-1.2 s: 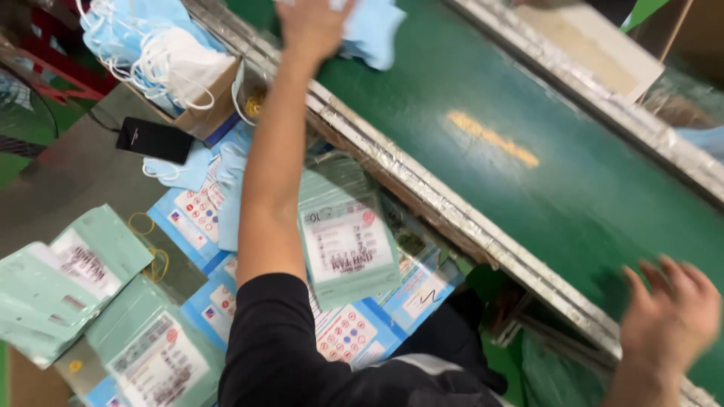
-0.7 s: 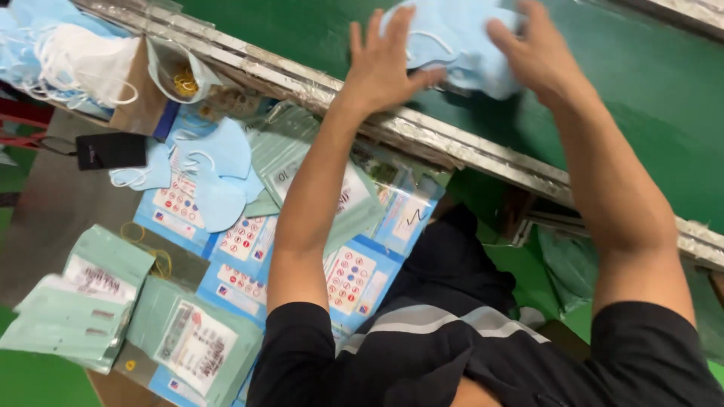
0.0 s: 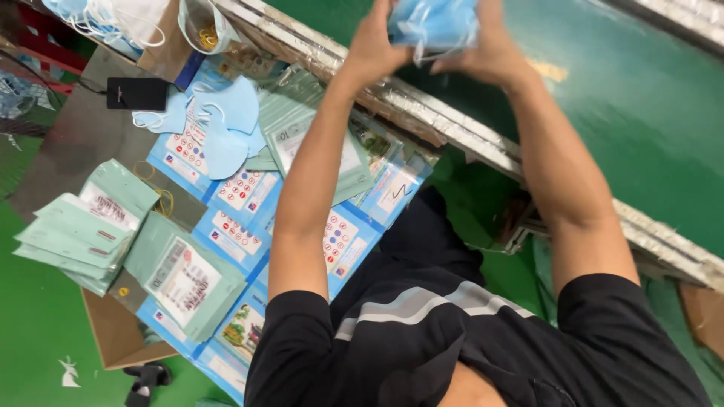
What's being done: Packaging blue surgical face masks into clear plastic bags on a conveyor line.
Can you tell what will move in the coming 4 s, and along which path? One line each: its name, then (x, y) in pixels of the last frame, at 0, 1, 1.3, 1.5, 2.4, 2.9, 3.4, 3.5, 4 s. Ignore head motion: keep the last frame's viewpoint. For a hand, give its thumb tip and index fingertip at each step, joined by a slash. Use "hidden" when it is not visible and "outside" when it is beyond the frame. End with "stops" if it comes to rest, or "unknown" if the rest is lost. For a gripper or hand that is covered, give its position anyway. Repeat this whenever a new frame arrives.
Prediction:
stack of blue face masks: (434, 25) (417, 23) (405, 47) (324, 188) (290, 274) (269, 268) (245, 268) stops
clear and green printed plastic bag: (319, 153) (319, 153) (319, 153) (319, 153) (319, 153) (319, 153) (307, 172) (304, 172) (297, 183)
left hand: (424, 46)/outside (403, 49)/(381, 12) (386, 94)/(375, 70) (305, 204)/(293, 172) (311, 283)/(258, 271) (270, 283)/(259, 275) (241, 286)/(241, 270) stops
right hand: (437, 64)/outside (404, 59)/(414, 10) (397, 88)/(401, 54) (363, 244)/(346, 208) (300, 292)/(272, 251) (308, 259)/(283, 241) (335, 204)/(325, 207) (330, 207)/(323, 208) (322, 218)/(315, 218)

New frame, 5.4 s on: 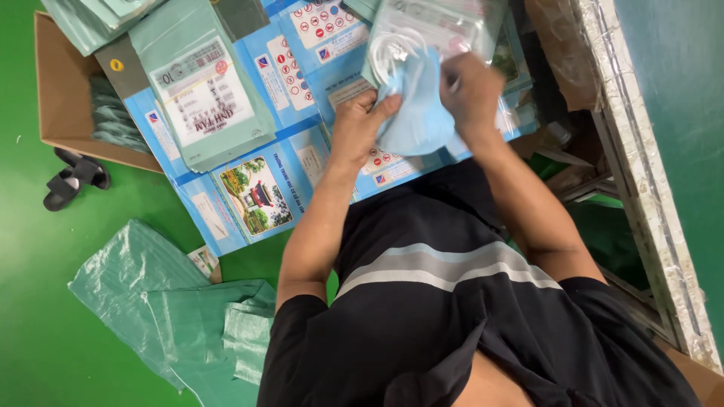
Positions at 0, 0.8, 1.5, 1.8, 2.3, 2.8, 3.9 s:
stack of blue face masks: (413, 99) (442, 100) (472, 47) (483, 106) (473, 141) (477, 146) (578, 177)
clear and green printed plastic bag: (436, 40) (499, 1) (499, 43) (498, 123) (499, 169) (508, 175) (606, 182)
left hand: (400, 98)/(396, 97) (414, 93)/(415, 74) (403, 67)/(409, 34) (434, 94)/(430, 81) (457, 125)/(457, 103) (469, 130)/(469, 121) (551, 120)/(554, 106)
right hand: (441, 71)/(443, 65) (458, 72)/(468, 36) (431, 114)/(429, 80) (482, 154)/(510, 106) (493, 124)/(499, 109) (497, 124)/(501, 116) (694, 167)/(701, 169)

